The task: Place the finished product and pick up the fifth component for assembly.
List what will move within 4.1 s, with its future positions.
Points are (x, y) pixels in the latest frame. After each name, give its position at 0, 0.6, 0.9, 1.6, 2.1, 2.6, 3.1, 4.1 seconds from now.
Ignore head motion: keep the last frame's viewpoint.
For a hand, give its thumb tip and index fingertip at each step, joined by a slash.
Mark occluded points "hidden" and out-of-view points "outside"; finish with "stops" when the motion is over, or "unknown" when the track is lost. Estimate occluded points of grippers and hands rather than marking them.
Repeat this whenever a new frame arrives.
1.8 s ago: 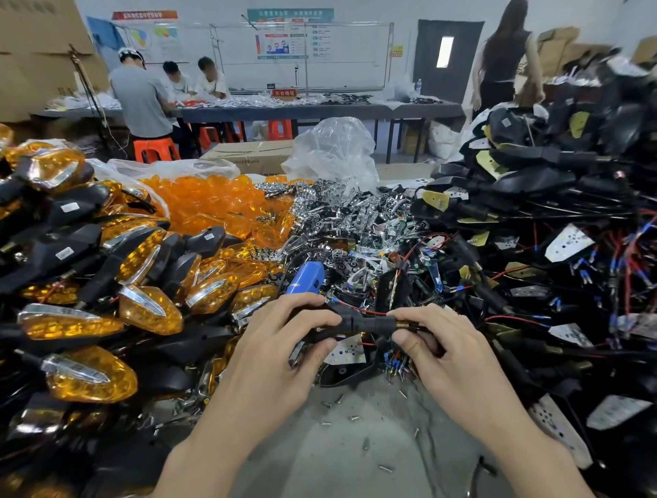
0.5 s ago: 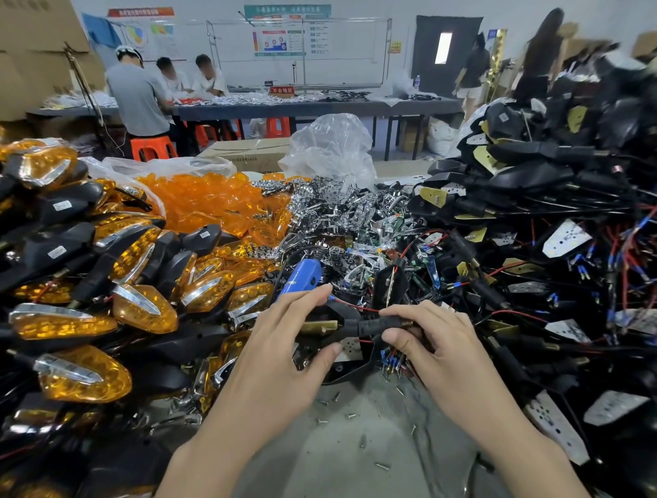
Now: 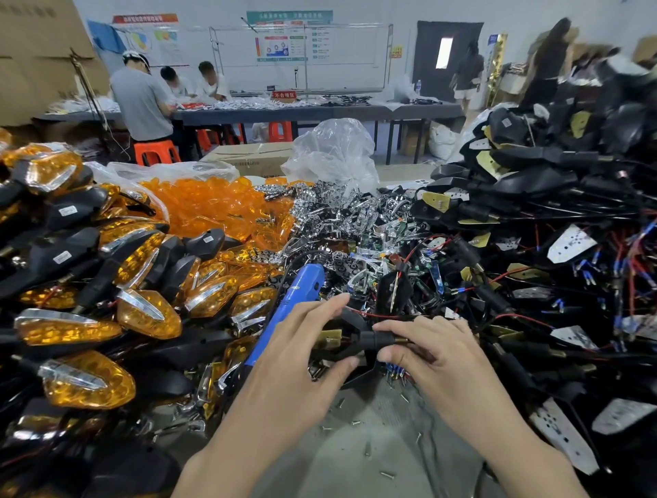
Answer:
black turn-signal housing with wired white LED board: (339, 341) (340, 340) (343, 342) (343, 333) (341, 327) (333, 331) (334, 336) (330, 293)
left hand: (355, 363)/(352, 299) (347, 345)/(347, 311) (332, 338)/(332, 334) (325, 324)/(333, 309) (317, 315)/(328, 307) (318, 319)/(335, 311) (330, 333)/(339, 315) (317, 285)/(324, 266)
right hand: (379, 349)/(370, 328) (382, 342)/(373, 328) (381, 343)/(377, 328) (381, 341)/(379, 333) (380, 335)/(378, 323) (372, 337)/(369, 323) (367, 345)/(363, 319) (367, 315)/(364, 274)

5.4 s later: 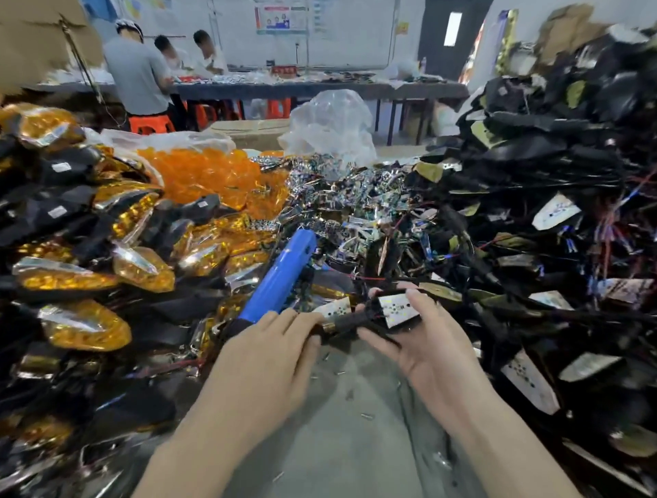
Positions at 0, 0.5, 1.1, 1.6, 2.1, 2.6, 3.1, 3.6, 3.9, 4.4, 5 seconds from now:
black turn-signal housing with wired white LED board: (393, 310) (391, 303) (413, 294) (391, 304) (390, 305) (394, 308) (395, 317) (401, 313) (396, 306) (400, 303) (402, 302)
left hand: (318, 337)/(322, 322) (323, 332)/(321, 336) (309, 330)/(300, 336) (320, 338)/(318, 315) (316, 338)/(317, 338) (322, 349)/(323, 351) (309, 342)/(318, 335) (321, 294)/(326, 288) (353, 229)/(355, 228) (343, 234)/(343, 222) (342, 248)/(344, 226)
right hand: (399, 289)/(385, 284) (403, 283)/(389, 281) (425, 276)/(412, 271) (404, 286)/(391, 281) (410, 279)/(384, 277) (396, 296)/(385, 282) (393, 305)/(386, 295) (397, 301)/(393, 290) (392, 296)/(389, 285) (397, 287)/(394, 280) (404, 286)/(394, 281)

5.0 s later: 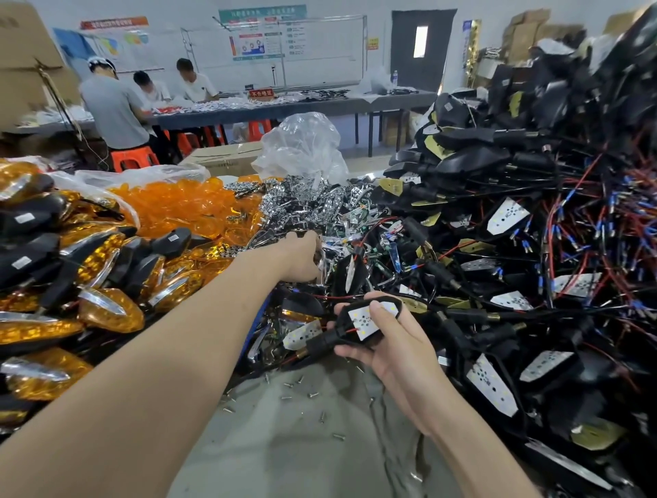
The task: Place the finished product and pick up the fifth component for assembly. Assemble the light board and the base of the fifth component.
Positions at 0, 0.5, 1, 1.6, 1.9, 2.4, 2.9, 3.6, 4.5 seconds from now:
black turn-signal housing with wired white LED board: (368, 319) (365, 319) (360, 324) (356, 325) (356, 326) (362, 320) (366, 318) (367, 318) (358, 321)
chrome multi-hole reflector: (318, 257) (310, 255) (329, 401) (338, 416) (338, 414) (271, 304) (263, 310) (254, 299) (319, 330)
left hand: (313, 269)/(315, 246) (309, 255)/(315, 241) (313, 344)/(332, 337) (335, 360)/(351, 331) (334, 358)/(350, 333) (291, 313)/(295, 295) (278, 324)/(289, 308) (264, 313)/(276, 291) (334, 347)/(326, 300)
right hand: (368, 303)/(358, 300) (364, 305)/(357, 301) (360, 307)/(353, 305) (354, 315)/(346, 310) (353, 317)/(346, 309) (360, 307)/(354, 302) (366, 304)/(358, 297) (367, 303)/(360, 300) (358, 311)/(353, 299)

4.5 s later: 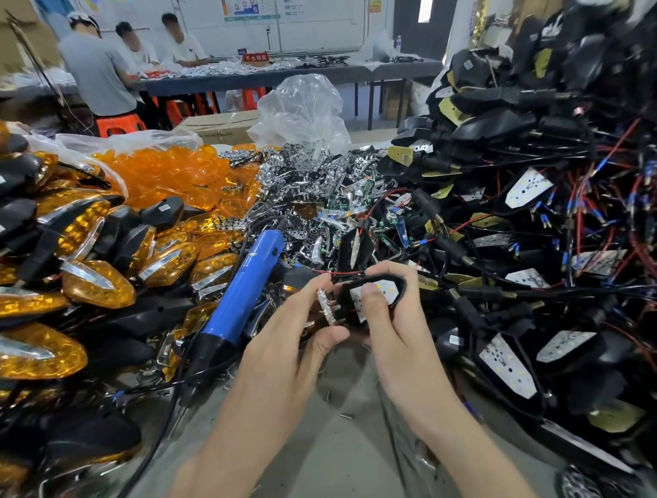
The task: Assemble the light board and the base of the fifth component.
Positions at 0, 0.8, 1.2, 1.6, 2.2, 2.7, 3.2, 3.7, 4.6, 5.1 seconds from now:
black turn-signal housing with wired white LED board: (370, 298) (372, 300) (370, 298) (371, 299) (362, 306) (368, 306) (371, 303) (386, 297) (399, 293) (399, 295)
chrome multi-hole reflector: (327, 307) (346, 310) (337, 309) (351, 304) (360, 301) (369, 299) (374, 296) (395, 287) (409, 285) (407, 286)
left hand: (344, 325)/(335, 274) (353, 327)/(345, 279) (350, 325)/(343, 275) (350, 329)/(345, 276) (364, 322)/(342, 277) (361, 324)/(346, 281) (355, 325)/(351, 285) (328, 313)/(322, 279) (315, 324)/(325, 320) (312, 322)/(322, 326)
right hand: (369, 287)/(364, 274) (362, 291)/(351, 281) (362, 291)/(351, 281) (359, 295)/(347, 283) (379, 276)/(345, 278) (374, 277)/(352, 294) (354, 303)/(350, 288) (384, 283)/(385, 265) (400, 283)/(398, 265) (397, 284)/(396, 264)

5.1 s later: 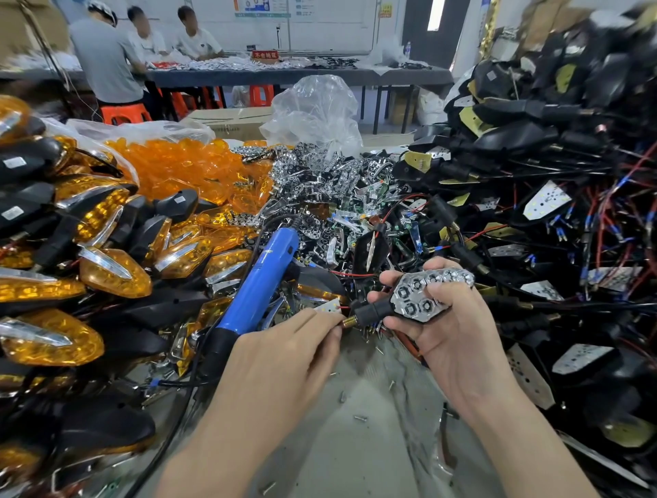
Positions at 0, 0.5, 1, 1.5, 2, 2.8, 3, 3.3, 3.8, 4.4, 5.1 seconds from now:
black turn-signal housing with wired white LED board: (421, 300) (419, 298) (418, 299) (415, 297) (397, 294) (405, 287) (406, 285) (404, 283) (405, 290) (398, 291) (390, 295)
chrome multi-hole reflector: (429, 292) (427, 291) (426, 292) (423, 290) (402, 285) (411, 278) (412, 276) (411, 274) (410, 283) (403, 285) (396, 288)
left hand: (334, 323)/(341, 326) (337, 325)/(345, 329) (338, 330)/(340, 340) (337, 337)/(338, 350) (328, 335)/(307, 359) (333, 340)/(321, 355) (334, 340)/(324, 356) (336, 338)/(323, 356) (328, 333)/(316, 355) (318, 331)/(318, 343) (312, 326)/(317, 343)
right hand: (419, 289)/(420, 269) (409, 290)/(418, 268) (408, 291)/(417, 267) (405, 293)/(408, 263) (400, 302)/(373, 275) (412, 289)/(390, 267) (414, 289)/(393, 268) (414, 288)/(392, 263) (399, 276)/(397, 260) (402, 291)/(393, 260) (416, 288)/(391, 275)

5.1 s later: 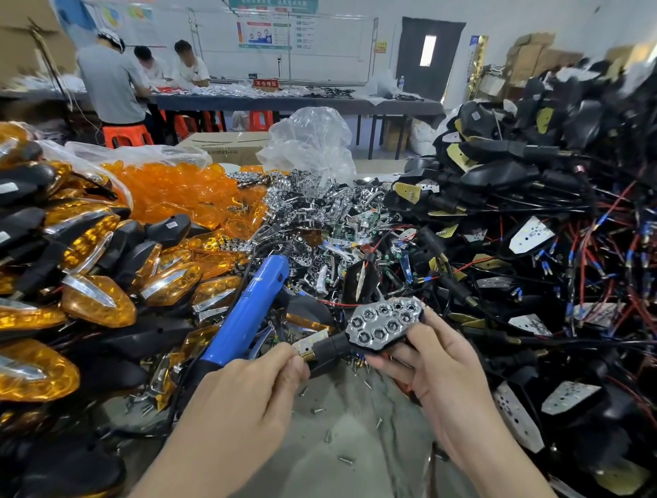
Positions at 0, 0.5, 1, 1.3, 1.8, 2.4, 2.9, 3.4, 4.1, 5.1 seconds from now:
black turn-signal housing with wired white LED board: (378, 330) (359, 334) (356, 337) (358, 340) (385, 333) (392, 330) (393, 330) (389, 331) (391, 331) (364, 347)
chrome multi-hole reflector: (384, 321) (366, 325) (362, 329) (364, 331) (393, 326) (400, 323) (401, 324) (396, 325) (398, 325) (369, 340)
left hand: (298, 363)/(304, 379) (355, 366)/(345, 301) (354, 361)/(343, 305) (361, 361)/(343, 307) (333, 366)/(337, 328) (320, 369)/(333, 345) (312, 369)/(338, 319) (310, 373)/(340, 324) (313, 374)/(342, 329) (348, 365)/(357, 341)
right hand: (404, 322)/(379, 309) (385, 324)/(365, 311) (407, 317)/(365, 299) (389, 320)/(360, 297) (386, 327)/(390, 303) (393, 325)/(399, 298) (396, 326)/(399, 300) (390, 329)/(391, 302) (392, 328)/(393, 306) (361, 347)/(361, 311)

